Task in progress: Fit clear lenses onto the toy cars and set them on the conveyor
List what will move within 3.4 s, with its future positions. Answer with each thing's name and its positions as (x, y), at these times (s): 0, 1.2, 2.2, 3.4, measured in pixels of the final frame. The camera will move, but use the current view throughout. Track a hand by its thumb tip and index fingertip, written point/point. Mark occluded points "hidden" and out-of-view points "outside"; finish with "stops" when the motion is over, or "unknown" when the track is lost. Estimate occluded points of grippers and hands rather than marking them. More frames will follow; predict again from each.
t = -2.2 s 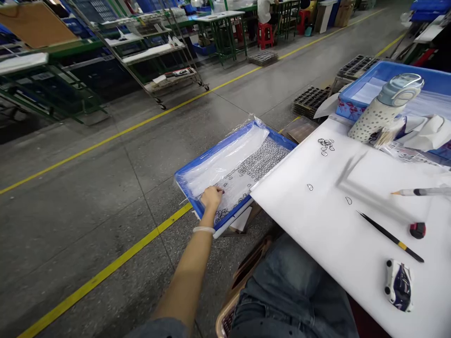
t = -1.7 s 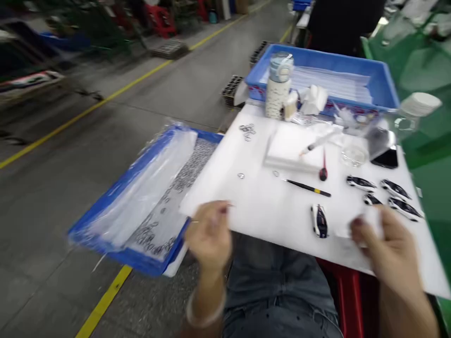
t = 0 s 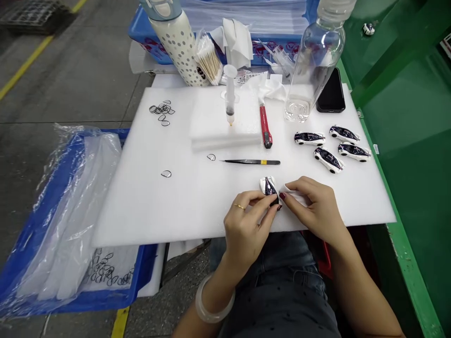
white and black toy car: (271, 191) (446, 215) stops
white and black toy car: (354, 151) (354, 151) (349, 162) (269, 202)
white wiping cloth: (295, 195) (306, 162) (314, 174) (314, 174)
clear glue syringe: (230, 95) (230, 95) (230, 95) (315, 191)
left hand: (274, 201)/(276, 194) (270, 213)/(270, 177) (260, 207)/(258, 182) (274, 205)/(270, 194)
right hand: (284, 193)/(282, 193) (300, 175)/(300, 160) (338, 167)/(347, 139) (303, 175)/(267, 206)

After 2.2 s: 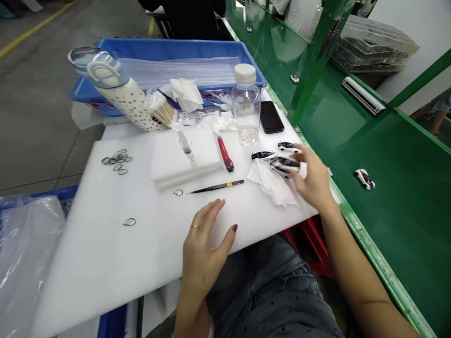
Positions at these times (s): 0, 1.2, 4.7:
white and black toy car: (290, 166) (236, 216) (230, 214)
white wiping cloth: (271, 182) (271, 182) (240, 252)
clear glue syringe: (184, 143) (238, 194) (195, 138)
left hand: (231, 224)/(224, 202) (242, 218)/(236, 209) (186, 285)/(200, 274)
right hand: (286, 172)/(285, 150) (225, 189)/(222, 219) (205, 264)/(215, 275)

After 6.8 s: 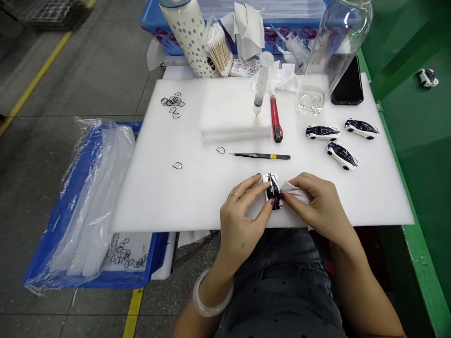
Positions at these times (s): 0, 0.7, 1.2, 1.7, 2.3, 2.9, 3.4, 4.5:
white and black toy car: (273, 191) (272, 191) (272, 192) (271, 197) (273, 193) (347, 209) outside outside
white and black toy car: (428, 78) (428, 78) (428, 78) (428, 78) (428, 78) (428, 78) outside (238, 227)
white wiping cloth: (295, 192) (291, 190) (291, 189) (299, 202) (279, 209) (324, 156) (318, 166) (318, 166)
left hand: (270, 198)/(269, 182) (270, 198)/(269, 183) (268, 197)/(270, 183) (275, 204)/(275, 180) (263, 199)/(272, 184) (238, 193)/(243, 184) (244, 194)/(245, 184) (250, 221)/(256, 197)
right hand: (283, 192)/(283, 194) (282, 191)/(282, 191) (278, 190)/(282, 190) (302, 210)/(293, 206) (278, 218)/(270, 215) (343, 181)/(353, 153) (445, 128)/outside (247, 94)/(254, 115)

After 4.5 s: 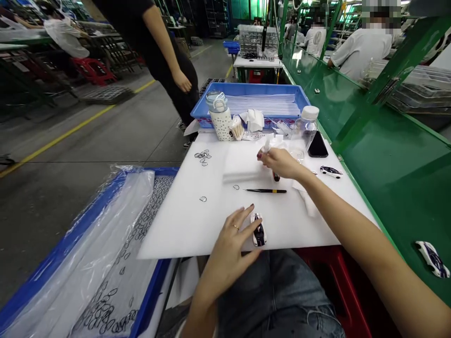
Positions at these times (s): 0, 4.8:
white and black toy car: (259, 230) (266, 217)
left hand: (259, 244)/(263, 220) outside

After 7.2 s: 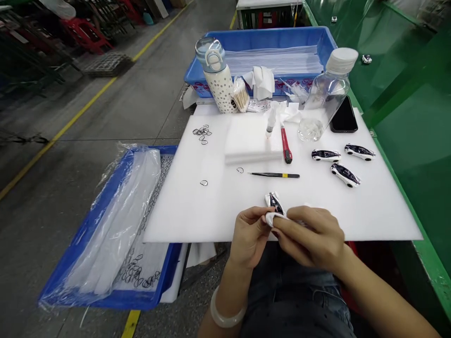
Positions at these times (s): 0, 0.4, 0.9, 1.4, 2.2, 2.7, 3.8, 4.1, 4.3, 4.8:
white and black toy car: (274, 203) (274, 203) (277, 206) (276, 207) (276, 209) (278, 210) (277, 210) (284, 211) (410, 195) outside
white wiping cloth: (276, 219) (283, 224) (330, 205) (296, 209) (309, 180) stops
small clear black-rimmed lens: (265, 219) (270, 220) (281, 215) hidden hidden hidden hidden hidden hidden hidden
left hand: (274, 220)/(270, 211) (275, 222)/(270, 213) (277, 217)/(280, 212) (274, 214)/(272, 201) (262, 215)/(264, 198) (273, 212)/(275, 198) (265, 216)/(266, 195) (259, 213)/(260, 198) (254, 215)/(257, 203) (259, 219)/(261, 202)
right hand: (285, 225)/(274, 222) (289, 230)/(281, 229) (314, 202)/(315, 207) (286, 209)/(288, 211) (270, 207)/(279, 189) (288, 208)/(281, 200) (274, 211)/(276, 191) (287, 212)/(287, 184) (391, 198)/(420, 176) (335, 183)/(340, 160)

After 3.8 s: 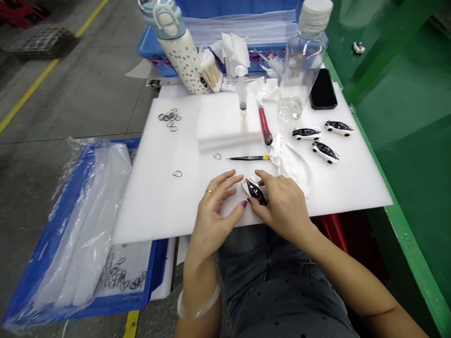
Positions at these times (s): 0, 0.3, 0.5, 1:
white and black toy car: (254, 192) (262, 192) (383, 164) (423, 175)
left hand: (245, 200)/(245, 178) (237, 198)/(237, 182) (233, 200)/(234, 187) (239, 203)/(240, 186)
right hand: (254, 194)/(256, 173) (269, 194)/(267, 165) (367, 170)/(393, 147) (316, 160)/(319, 136)

